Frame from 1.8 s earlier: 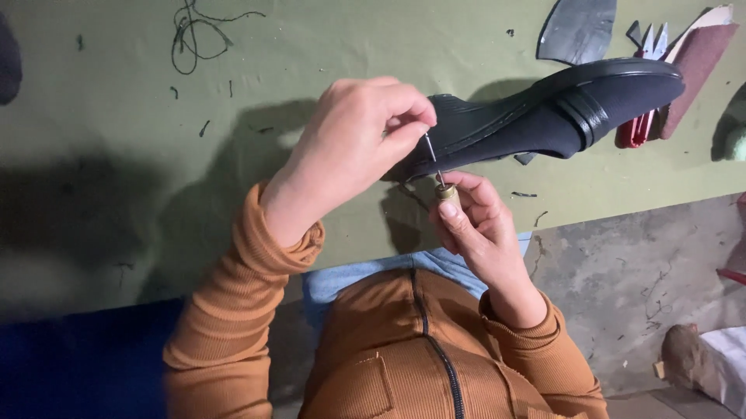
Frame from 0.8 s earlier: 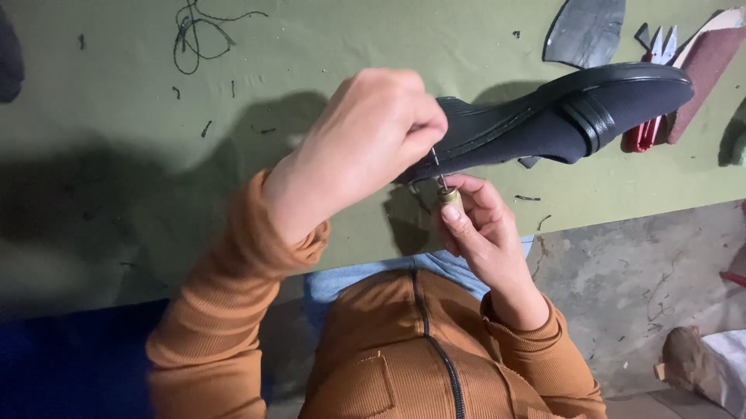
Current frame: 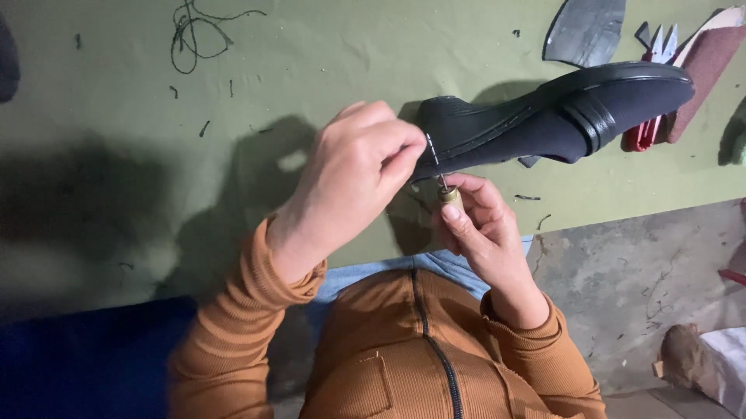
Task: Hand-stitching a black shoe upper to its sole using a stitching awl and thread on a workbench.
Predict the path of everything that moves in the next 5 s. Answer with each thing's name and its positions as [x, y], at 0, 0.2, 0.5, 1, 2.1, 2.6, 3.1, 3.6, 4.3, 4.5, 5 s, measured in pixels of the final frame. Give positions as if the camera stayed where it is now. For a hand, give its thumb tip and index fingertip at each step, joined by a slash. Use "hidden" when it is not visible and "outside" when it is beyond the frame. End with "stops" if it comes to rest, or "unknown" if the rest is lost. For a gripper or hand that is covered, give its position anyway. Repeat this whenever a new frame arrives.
black slip-on shoe: [549, 116] [549, 116] [549, 116] [544, 118] [553, 123] [555, 120] [553, 121] [552, 120] [552, 110] [551, 108] [536, 84]
stitching awl with wooden handle: [446, 190] [447, 192] [445, 191] [447, 190] [455, 211] [458, 210] [465, 223] [465, 213] [477, 208] [492, 208] [551, 165]
black stitching thread: [417, 194] [416, 198] [415, 196] [418, 199] [433, 216] [435, 213] [438, 217] [436, 216] [442, 217] [444, 219] [441, 178]
left hand: [418, 137]/[414, 153] [424, 118]/[428, 138] [418, 117]/[415, 134] [407, 159]/[422, 147] [434, 179]/[429, 158] [434, 179]/[432, 158] [431, 175]/[431, 153] [430, 166]/[433, 145] [433, 147]/[435, 130] [434, 143]/[435, 125] [431, 79]/[429, 92]
right hand: [448, 208]/[442, 183] [447, 208]/[442, 184] [448, 208]/[443, 184] [449, 211]/[443, 182] [457, 222]/[451, 177] [458, 224]/[459, 197] [470, 237]/[455, 205] [470, 232]/[463, 197] [473, 229]/[474, 197] [495, 228]/[495, 195] [551, 180]/[556, 155]

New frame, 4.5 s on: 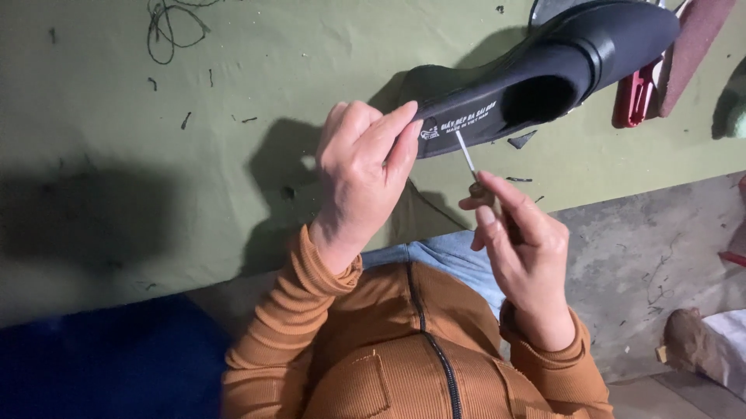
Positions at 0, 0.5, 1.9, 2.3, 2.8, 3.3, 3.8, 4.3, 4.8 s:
black slip-on shoe: [534, 79] [515, 57] [515, 85] [514, 94] [517, 98] [524, 97] [535, 93] [534, 101] [503, 126]
stitching awl with wooden handle: [479, 187] [538, 142] [627, 36] [617, 67] [613, 77] [620, 84] [508, 183] [471, 183] [465, 194]
black stitching thread: [431, 201] [428, 161] [439, 179] stops
left hand: [415, 121]/[415, 102] [409, 53]/[408, 68] [407, 78]/[399, 83] [405, 88]/[394, 90] [408, 113]/[384, 93] [414, 110]/[421, 71] [417, 110]/[424, 84] [407, 121]/[420, 89] [394, 146]/[393, 117]
right hand: [483, 208]/[481, 174] [539, 158]/[543, 130] [594, 89]/[627, 95] [578, 99]/[613, 122] [569, 102]/[610, 129] [566, 100]/[605, 125] [484, 211]/[512, 165] [466, 207]/[477, 164] [469, 214]/[473, 174]

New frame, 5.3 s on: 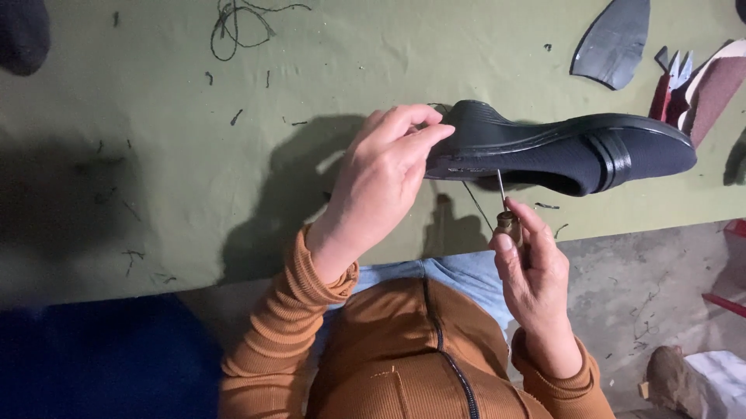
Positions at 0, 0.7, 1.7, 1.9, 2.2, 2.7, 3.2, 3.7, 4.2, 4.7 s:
black slip-on shoe: [554, 151] [574, 146] [588, 148] [587, 146] [582, 143] [587, 145] [581, 146] [591, 146] [595, 149] [591, 132]
stitching awl with wooden handle: [507, 218] [521, 208] [520, 203] [512, 205] [516, 215] [522, 200] [523, 194] [523, 187] [504, 204] [494, 207]
black stitching thread: [477, 205] [477, 204] [470, 193] [469, 190] [467, 188] [470, 192] [470, 195] [472, 196] [466, 187] [466, 187]
left hand: [424, 139]/[449, 122] [477, 164]/[482, 138] [465, 116]/[467, 138] [458, 119]/[465, 138] [468, 107]/[479, 124] [458, 119]/[468, 129] [465, 110]/[481, 129] [490, 128]/[491, 116] [482, 144]/[485, 135] [484, 147]/[484, 136]
right hand: [502, 240]/[511, 204] [519, 231]/[524, 193] [517, 223]/[524, 187] [510, 226]/[518, 192] [515, 236]/[520, 197] [525, 217]/[525, 182] [529, 213]/[523, 181] [531, 210]/[525, 174] [504, 224]/[513, 187] [503, 222]/[478, 193]

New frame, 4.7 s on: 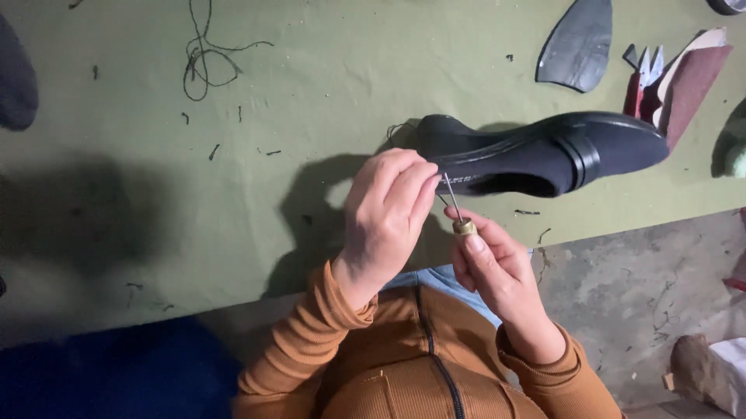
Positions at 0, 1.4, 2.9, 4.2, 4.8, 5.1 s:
black stitching thread: [442, 199] [442, 199] [442, 199] [442, 199] [414, 149] [422, 158]
left hand: [439, 174]/[437, 163] [419, 172]/[422, 174] [426, 196]/[428, 190] [381, 189]/[386, 173] [408, 154]/[409, 170] [416, 157]/[415, 169]
right hand: [471, 240]/[446, 212] [448, 249]/[447, 226] [439, 237]/[451, 211] [450, 239]/[446, 210] stops

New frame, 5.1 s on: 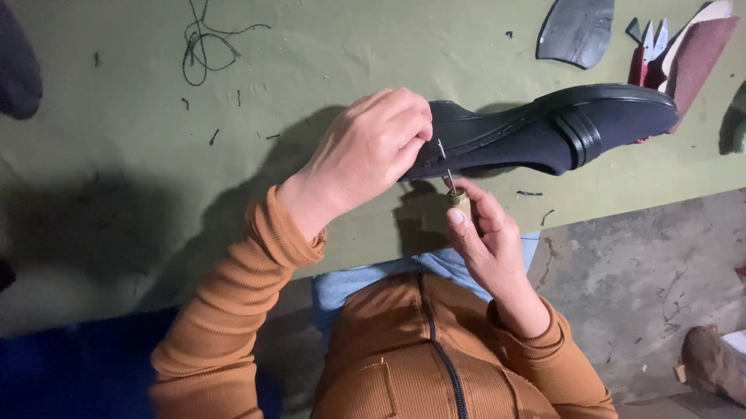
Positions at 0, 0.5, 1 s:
black stitching thread: [424, 137] [414, 126] [417, 126]
left hand: [417, 128]/[416, 140] [391, 119]/[409, 109] [404, 102]/[396, 115]

